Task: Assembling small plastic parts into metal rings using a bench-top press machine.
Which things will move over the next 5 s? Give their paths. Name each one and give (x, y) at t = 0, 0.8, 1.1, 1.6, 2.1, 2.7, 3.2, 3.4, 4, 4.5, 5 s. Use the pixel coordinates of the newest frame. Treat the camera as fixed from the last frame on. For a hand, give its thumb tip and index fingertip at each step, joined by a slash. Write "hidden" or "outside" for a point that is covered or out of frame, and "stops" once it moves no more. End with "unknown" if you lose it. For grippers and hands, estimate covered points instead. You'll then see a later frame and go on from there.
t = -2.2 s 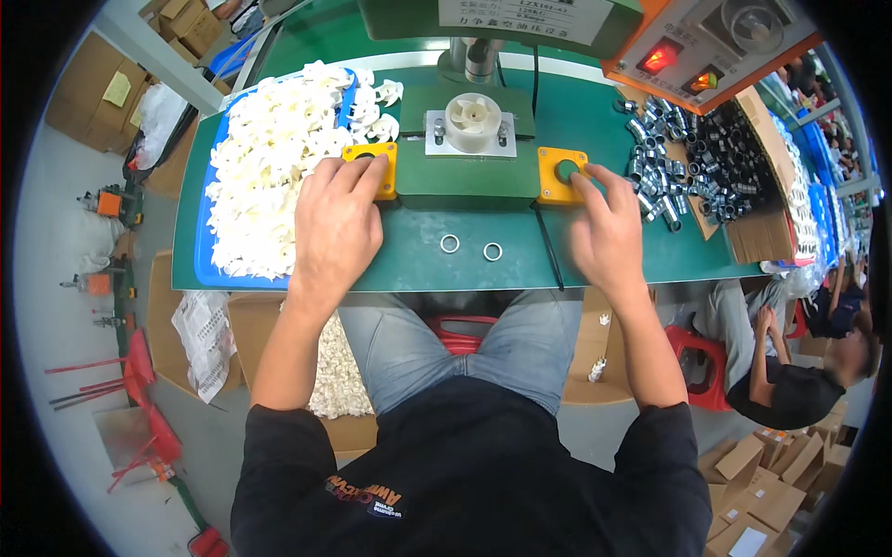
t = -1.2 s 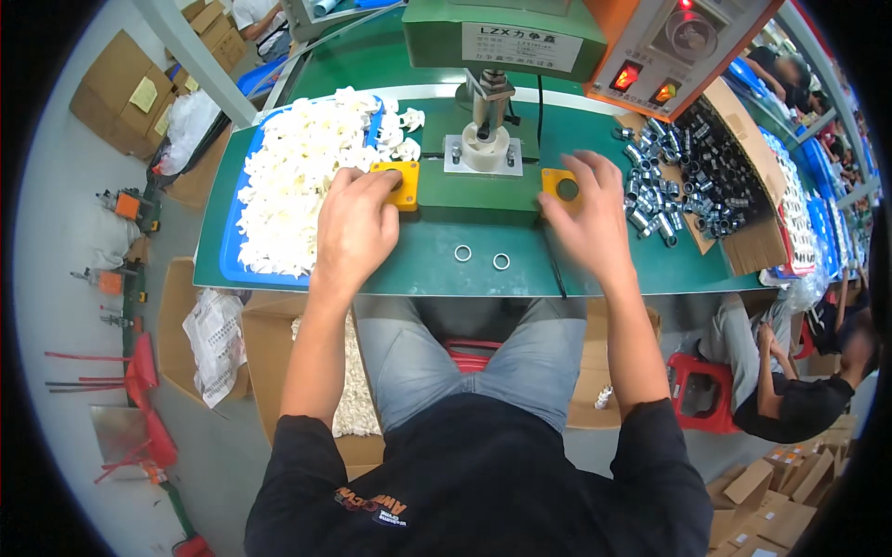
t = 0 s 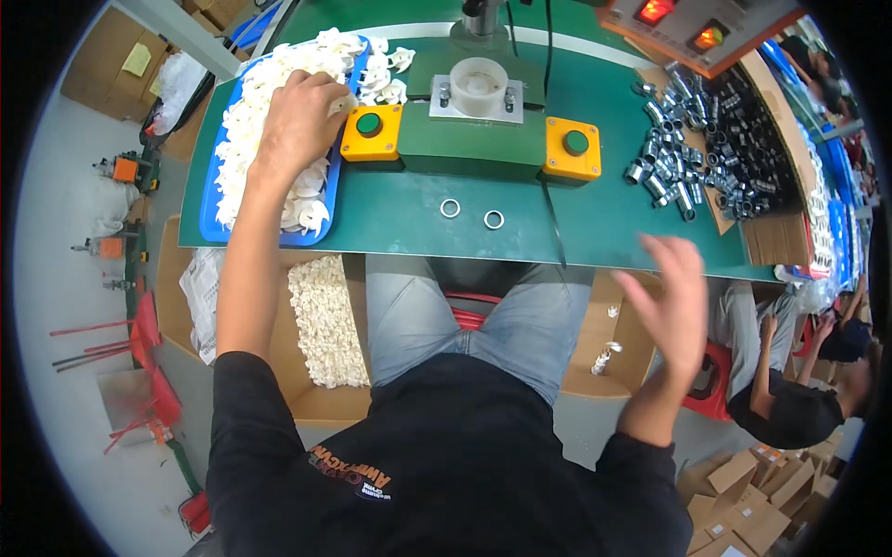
white plastic impeller: (339, 103) (475, 74) (493, 78) (477, 81) (477, 81) (477, 81) (477, 81) (489, 43) (479, 37) (556, 121) hidden
metal ring: (493, 220) (551, 171) (524, 68) (490, 31) (486, 37) (486, 37) (486, 37) (491, 31) (481, 29) (557, 112) hidden
left hand: (336, 112)/(345, 91) (485, 80)/(475, 69) (487, 92)/(482, 73) (391, 154)/(386, 130) (380, 154)/(385, 114) (374, 173)/(382, 137) (311, 143)/(312, 119) (302, 135)/(306, 115) (285, 115)/(288, 97) (308, 133)/(301, 113) (362, 86)/(347, 73)
right hand: (617, 284)/(641, 241) (549, 186)/(555, 161) (517, 86)/(540, 66) (490, 53)/(521, 32) (563, 168)/(577, 149) (547, 152)/(568, 118) (473, 93)/(508, 36) (464, 64)/(493, 24) (461, 60)/(484, 31) (544, 145)/(555, 102) (631, 315)/(645, 268)

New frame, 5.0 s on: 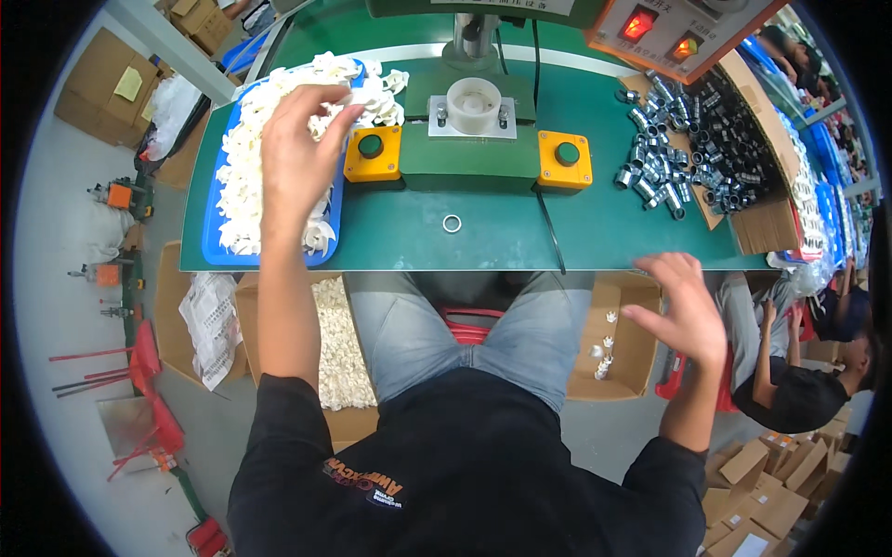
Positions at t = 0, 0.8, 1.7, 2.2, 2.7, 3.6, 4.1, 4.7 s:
white plastic impeller: (339, 109) (474, 98) (474, 100) (470, 98) (470, 98) (470, 98) (470, 98) (473, 57)
metal ring: (452, 223) (456, 227) (530, 103) (482, 59) (488, 58) (488, 58) (488, 58) (470, 50)
left hand: (358, 107)/(343, 95) (459, 113)/(460, 100) (465, 128)/(470, 108) (411, 136)/(409, 120) (384, 170)/(384, 148) (334, 141)/(346, 112) (333, 125)/(327, 95) (428, 131)/(401, 94)
right hand: (630, 312)/(641, 267) (463, 238)/(467, 219) (516, 116)/(534, 89) (473, 77)/(488, 55) (554, 160)/(566, 129) (548, 171)/(565, 147) (480, 127)/(521, 70) (452, 73)/(475, 45)

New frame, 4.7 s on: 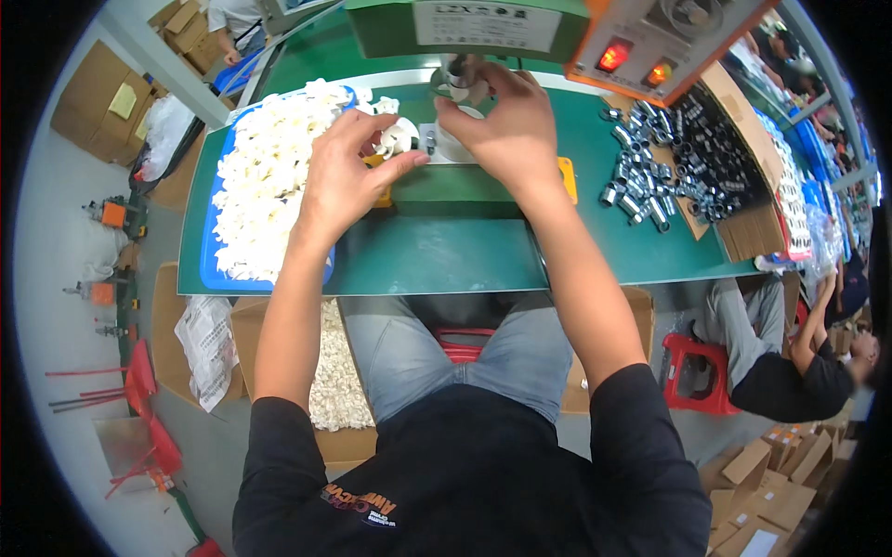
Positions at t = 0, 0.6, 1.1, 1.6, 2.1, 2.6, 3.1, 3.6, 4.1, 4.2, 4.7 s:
white plastic impeller: (460, 86) (614, 321) hidden hidden hidden hidden hidden hidden hidden hidden hidden
white plastic impeller: (397, 136) (456, 125) (461, 125) (460, 125) (467, 123) (461, 128) stops
metal ring: hidden hidden hidden hidden hidden (604, 206) (612, 215) (601, 227) (545, 142) (495, 111) (506, 100)
left hand: (419, 160)/(392, 124) (469, 144)/(447, 106) (478, 167)/(466, 115) (459, 153)/(469, 124) (471, 157)/(474, 131) (426, 175)/(429, 159) (429, 207)/(434, 190) (420, 219)/(422, 202) (400, 198)/(401, 183) (395, 199)/(394, 185) (426, 174)/(427, 143)
right hand: (441, 103)/(462, 74) (621, 313)/(628, 264) (634, 227)/(644, 213) (629, 232)/(642, 222) (627, 229)/(639, 211) (596, 209)/(611, 187) (605, 230)/(617, 216) (597, 238)/(607, 215) (539, 158)/(548, 115) (495, 132)/(511, 88) (495, 115)/(513, 81)

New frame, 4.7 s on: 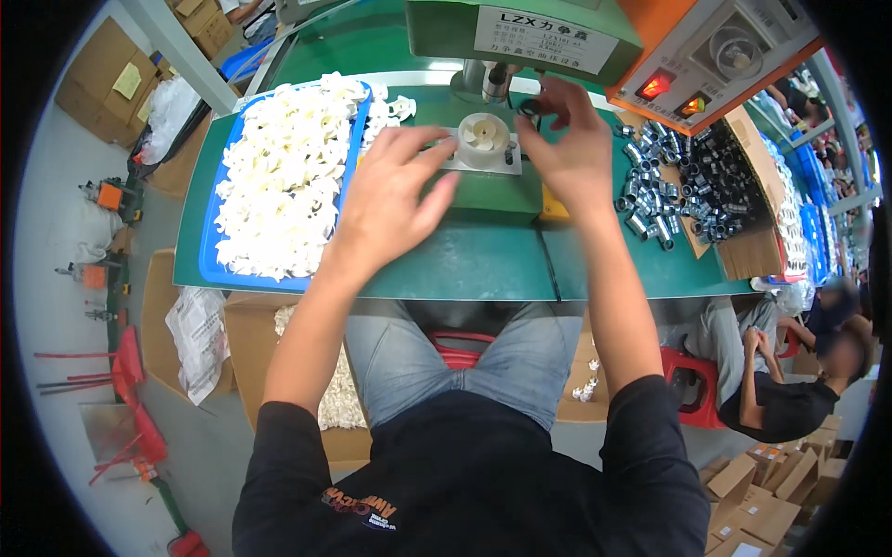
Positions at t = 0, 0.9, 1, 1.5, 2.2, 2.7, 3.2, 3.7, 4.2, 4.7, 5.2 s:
metal ring: (530, 110) (492, 258) stops
empty blue plastic tray: hidden (769, 102) (769, 102) (752, 136) (771, 332) (371, 465) (250, 460) (232, 412) (187, 332) (190, 322) (199, 326)
newspaper sheet: hidden (762, 132) (762, 132) (735, 143) (842, 273) (355, 438) (248, 438) (253, 402) (184, 325) (197, 327) (204, 327)
left hand: (444, 178)/(448, 147) (375, 203)/(371, 175) (376, 204)/(374, 177) (406, 214)/(396, 194) (552, 405)/(558, 394) (394, 486)/(404, 444) (295, 462)/(312, 431) (310, 415)/(307, 401) (225, 354)/(223, 357) (238, 348)/(240, 353) (265, 343)/(272, 344)
right hand: (517, 124)/(537, 92) (686, 223)/(710, 208) (744, 185)/(785, 177) (729, 161)/(740, 150) (793, 430)/(829, 403) (518, 537)/(490, 535) (362, 464)/(356, 462) (359, 443)/(342, 429) (361, 383)/(353, 365) (357, 368)/(354, 351) (369, 380)/(367, 357)

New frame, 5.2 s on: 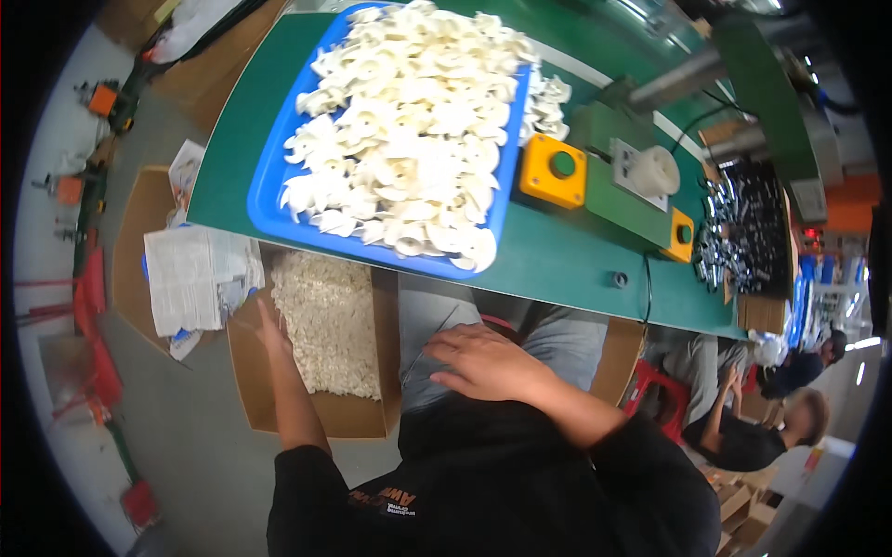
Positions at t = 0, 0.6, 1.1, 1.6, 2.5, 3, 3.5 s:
empty blue plastic tray: (188, 285) (188, 285) (188, 285) (188, 267) (270, 304) (323, 326) (282, 315)
newspaper sheet: (198, 278) (198, 278) (198, 278) (193, 282) (265, 325) (319, 342) (271, 313)
left hand: (260, 298)/(264, 298) (411, 316)/(410, 301) (464, 308)/(469, 298) (232, 295)/(244, 294) (298, 349)/(302, 340) (356, 346)/(365, 343) (283, 294)/(294, 286)
right hand: (439, 377)/(432, 348) (614, 320)/(625, 303) (663, 323)/(663, 314) (581, 357)/(581, 349) (503, 359)/(511, 352) (562, 364)/(563, 354) (520, 343)/(516, 332)

